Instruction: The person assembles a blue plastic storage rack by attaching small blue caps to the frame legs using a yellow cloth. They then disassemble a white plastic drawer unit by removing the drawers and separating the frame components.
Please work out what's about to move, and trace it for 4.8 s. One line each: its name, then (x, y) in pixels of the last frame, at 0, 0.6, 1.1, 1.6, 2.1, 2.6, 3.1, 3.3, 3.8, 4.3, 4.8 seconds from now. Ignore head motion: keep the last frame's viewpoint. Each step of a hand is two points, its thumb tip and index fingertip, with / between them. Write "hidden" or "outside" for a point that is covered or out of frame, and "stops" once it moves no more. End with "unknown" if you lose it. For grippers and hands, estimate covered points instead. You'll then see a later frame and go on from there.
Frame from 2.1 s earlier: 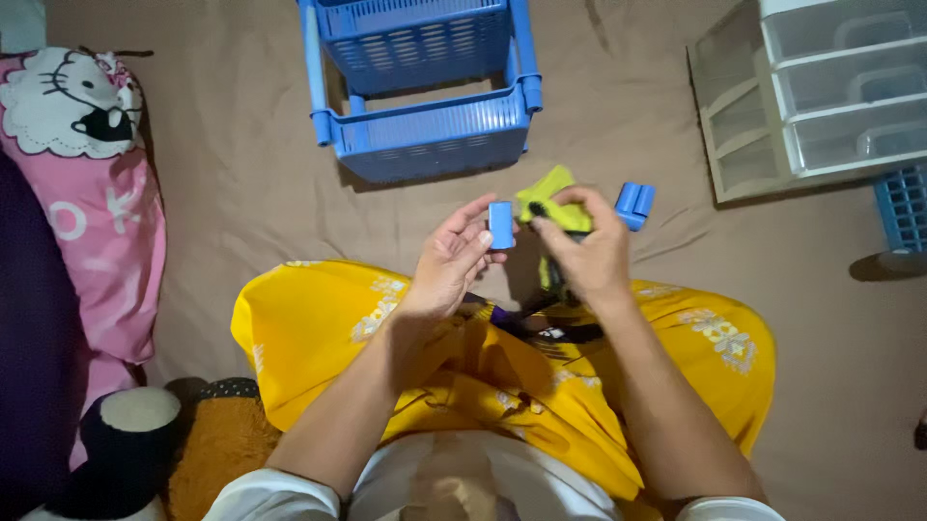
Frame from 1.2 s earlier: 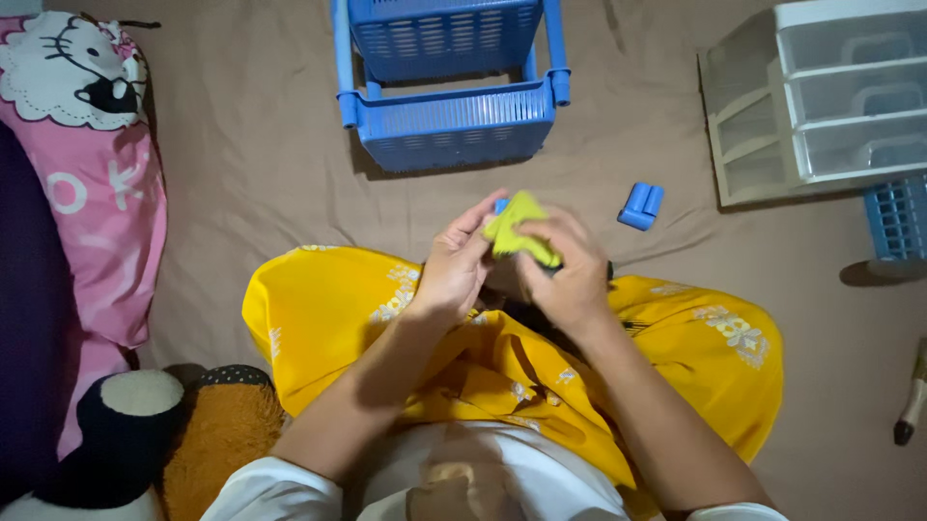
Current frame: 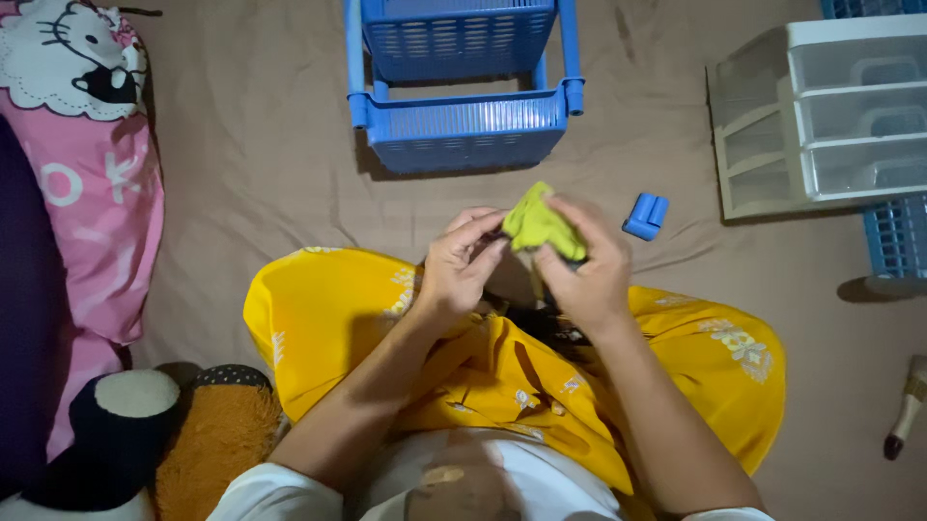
blue plastic storage rack: (462, 78) (462, 78) (462, 78) (462, 78) (462, 78) (462, 78) (462, 78) (462, 78) (462, 78) (462, 78) (525, 14)
yellow and grey cloth: (542, 227) (537, 240) (553, 223) (538, 238) (545, 225) (558, 225) (539, 236) (547, 229) (597, 197) (642, 196) (707, 195)
small blue cap: (512, 225) (511, 221) (520, 251) (508, 217) (504, 239) (480, 218) (497, 239) (501, 240) (493, 235) (532, 196) (595, 157)
left hand: (504, 245)/(509, 214) (495, 233)/(508, 209) (514, 253)/(524, 216) (500, 245)/(507, 206) (502, 251)/(510, 213) (465, 219)/(466, 196) (490, 241)/(498, 208) (488, 240)/(493, 212) (490, 240)/(490, 216) (533, 210)/(533, 180) (562, 160)/(562, 63)
right hand: (545, 245)/(554, 202) (541, 261)/(548, 215) (543, 235)/(556, 195) (536, 255)/(545, 216) (542, 239)/(550, 199) (550, 238)/(559, 203) (528, 246)/(535, 211) (532, 239)/(538, 206) (571, 208)/(590, 171) (575, 196)/(567, 183) (606, 171)/(600, 160)

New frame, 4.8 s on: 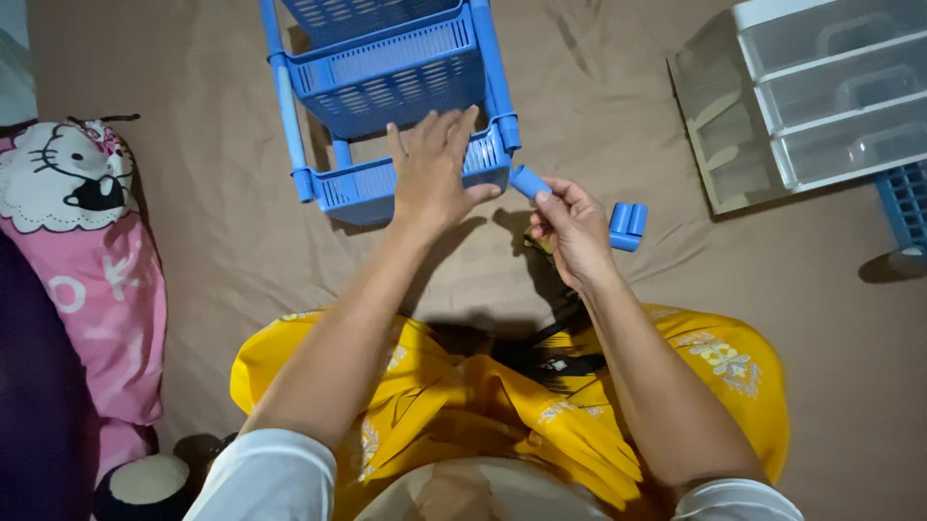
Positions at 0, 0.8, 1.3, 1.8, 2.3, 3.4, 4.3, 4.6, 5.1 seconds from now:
blue plastic storage rack: (391, 87) (373, 108) (370, 113) (370, 115) (376, 116) (366, 119) (383, 105) (388, 124) (382, 162)
small blue cap: (530, 184) (485, 217) (486, 209) (482, 211) (477, 232) (477, 227) (517, 176) (533, 125) (541, 123)
small blue cap: (623, 242) (623, 242) (623, 242) (623, 242) (623, 242) (623, 242) (623, 242) (623, 242) (587, 238)
left hand: (495, 193)/(471, 108) (464, 232)/(455, 165) (481, 247)/(455, 168) (478, 243)/(457, 174) (464, 259)/(456, 194) (466, 253)/(456, 197) (380, 222)/(285, 196) (401, 219)/(311, 180) (404, 255)/(381, 231)
right hand: (542, 195)/(537, 185) (500, 225)/(491, 230) (500, 219)/(491, 225) (481, 240)/(511, 169) (472, 265)/(479, 179) (473, 257)/(479, 185) (521, 203)/(526, 133) (604, 183)/(607, 154) (612, 243)/(618, 232)

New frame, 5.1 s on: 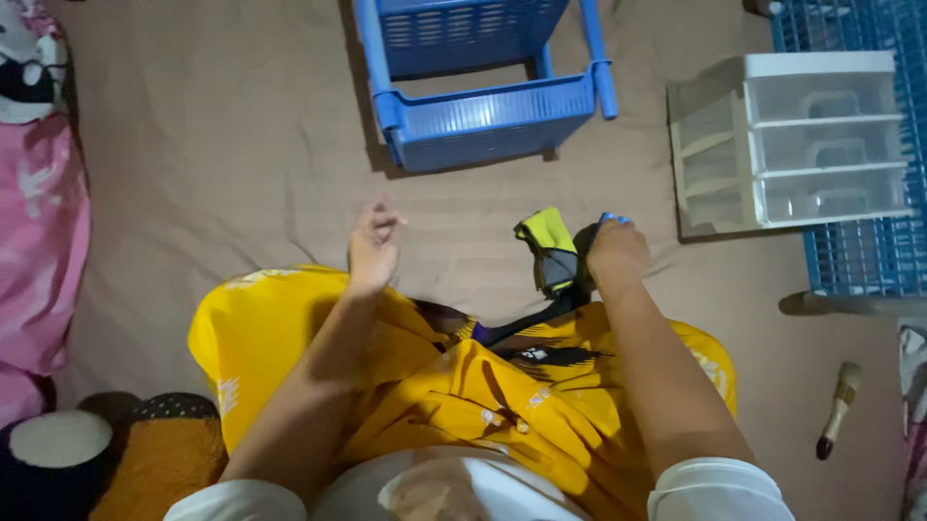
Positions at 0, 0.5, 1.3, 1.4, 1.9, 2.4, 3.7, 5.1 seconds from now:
yellow and grey cloth: (549, 247) (549, 247) (532, 226) (527, 227) (477, 244) (508, 213) (480, 182) (514, 168)
small blue cap: (587, 216) (546, 215) (427, 247) (431, 245) (446, 259) hidden (450, 138) (466, 159)
left hand: (404, 217)/(382, 189) (437, 245)/(440, 228) (428, 236)/(434, 223) (435, 241)/(435, 221) (441, 253)/(445, 238) (490, 218)/(502, 196) (455, 175)/(466, 155) (471, 192)/(481, 163)
right hand: (603, 237)/(609, 228) (546, 227)/(556, 226) (527, 241)/(545, 200) (526, 242)/(539, 204) (489, 262)/(473, 224) (511, 224)/(516, 183) (482, 195)/(482, 160) (510, 171)/(516, 143)

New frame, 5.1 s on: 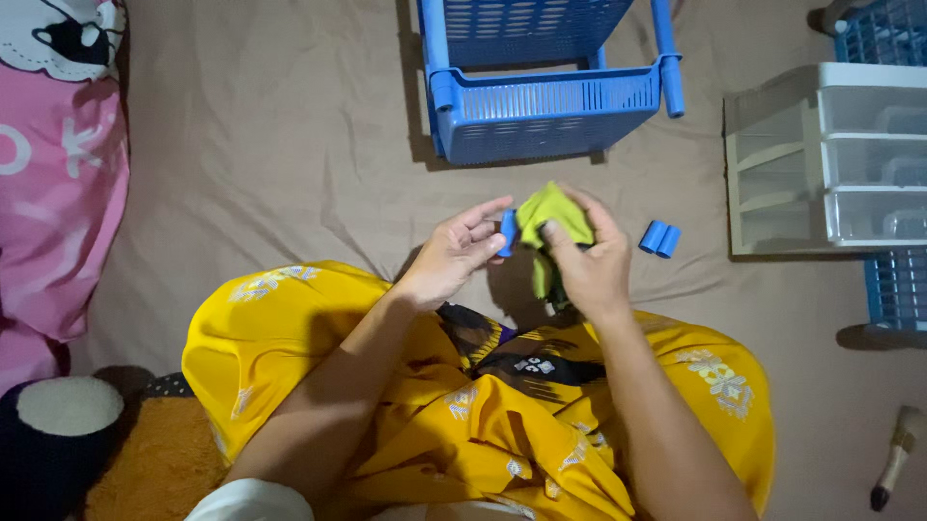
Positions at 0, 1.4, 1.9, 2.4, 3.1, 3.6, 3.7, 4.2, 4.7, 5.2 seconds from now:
blue plastic storage rack: (540, 61) (540, 61) (540, 61) (540, 61) (479, 43) (434, 76) (429, 78) (423, 91) stops
yellow and grey cloth: (552, 224) (564, 221) (633, 246) stops
small blue cap: (674, 94) (674, 94) (674, 94) (674, 94) (680, 44) (624, 9) hidden hidden hidden hidden
small blue cap: (507, 232) (493, 213) (484, 205) (540, 217) (545, 213) (550, 214) (547, 212) (540, 209) stops
left hand: (499, 240)/(513, 206) (482, 220)/(485, 188) (467, 206)/(469, 195) (424, 105)/(409, 96) (476, 157)/(475, 146) (475, 193)/(478, 186) (478, 196)/(478, 185) (483, 192)/(488, 182) (488, 195)/(489, 189) (476, 186)/(481, 174)
right hand: (547, 225)/(556, 193) (564, 228)/(578, 194) (542, 232)/(563, 194) (537, 222)/(541, 217) (543, 223)/(554, 206) (554, 221)/(553, 202) (551, 218)/(552, 201) (540, 219)/(545, 200) (538, 220)/(542, 199) (546, 217)/(552, 207)

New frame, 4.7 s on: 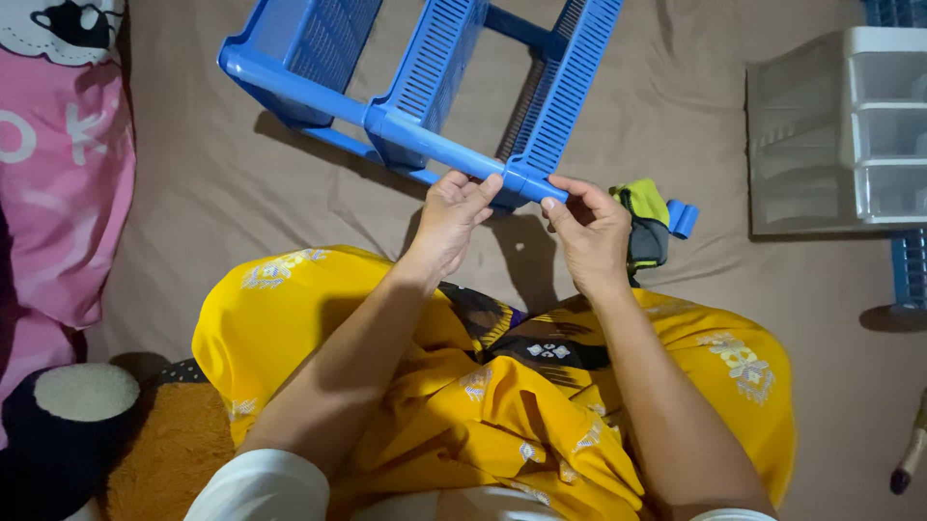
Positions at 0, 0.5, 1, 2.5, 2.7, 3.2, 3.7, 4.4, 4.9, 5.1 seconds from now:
blue plastic storage rack: (430, 75) (426, 76) (429, 77) (431, 49) (437, 48) (465, 7) outside (512, 52) stops
yellow and grey cloth: (645, 220) (645, 220) (645, 220) (645, 220) (645, 220) (645, 220) (645, 220) (504, 225) (644, 221) (622, 225)
small blue cap: hidden hidden hidden outside (653, 1) hidden hidden hidden hidden hidden
small blue cap: (545, 191) (543, 189) (542, 191) (569, 128) (616, 91) outside hidden hidden hidden hidden
small blue cap: (675, 217) (675, 217) (675, 217) (675, 217) (675, 217) (675, 217) (606, 209) (520, 198) (509, 217) (511, 218)
small blue cap: (687, 221) (687, 221) (687, 221) (687, 221) (687, 221) (687, 221) (626, 211) (533, 195) (527, 219) (527, 219)
left hand: (495, 179)/(496, 173) (482, 170)/(487, 158) (485, 174)/(488, 165) (503, 157)/(488, 157) (534, 137)/(512, 148) (552, 164)/(578, 37) (573, 111)/(600, 8) (470, 209)/(465, 196) (503, 225)/(497, 199) (522, 227)/(507, 202)
right hand: (546, 203)/(550, 181) (555, 200)/(562, 189) (553, 202)/(560, 191) (521, 223)/(554, 175) (536, 206)/(566, 160) (586, 142)/(586, 141) (639, 194)/(682, 173) (513, 250)/(512, 205) (621, 210)/(667, 173) (609, 202)/(625, 182)

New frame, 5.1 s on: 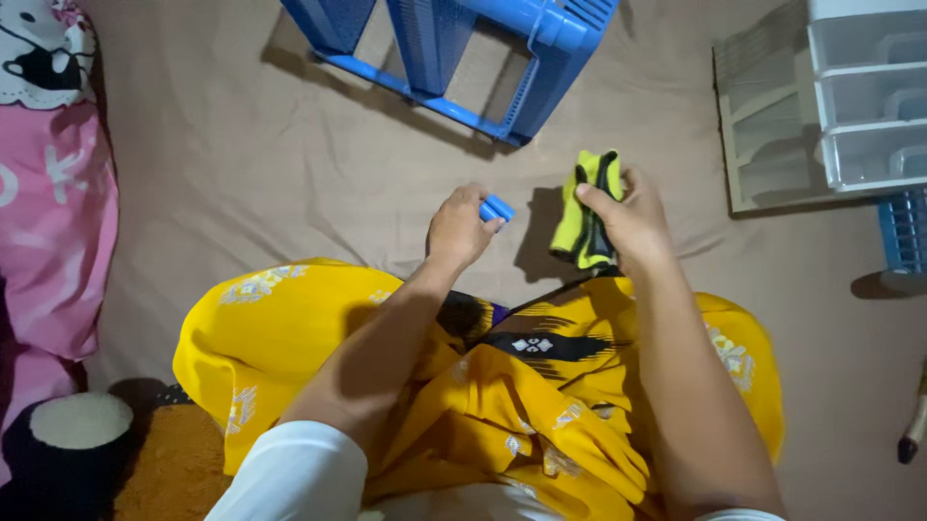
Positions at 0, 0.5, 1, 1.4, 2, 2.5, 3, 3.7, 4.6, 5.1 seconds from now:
yellow and grey cloth: (589, 210) (574, 216) (505, 243) (495, 251) (502, 241) (513, 240) (520, 231) (505, 236) (581, 201) (593, 228)
small blue cap: (490, 213) (483, 227) (483, 255) (482, 240) (480, 217) (481, 225) (470, 218) (471, 219) (456, 211) (488, 216)
left hand: (501, 221)/(484, 197) (488, 236)/(480, 233) (472, 246)/(480, 236) (473, 241)/(480, 218) (472, 236)/(478, 208) (473, 235)/(474, 208) (462, 225)/(467, 209) (475, 235)/(480, 204) (453, 219)/(445, 195) (480, 225)/(472, 194)
right hand: (581, 188)/(597, 168) (557, 197)/(566, 179) (502, 244)/(501, 216) (497, 260)/(493, 232) (504, 249)/(506, 219) (504, 235)/(516, 202) (513, 233)/(525, 199) (505, 244)/(510, 213) (576, 209)/(605, 173) (498, 223)/(497, 212)

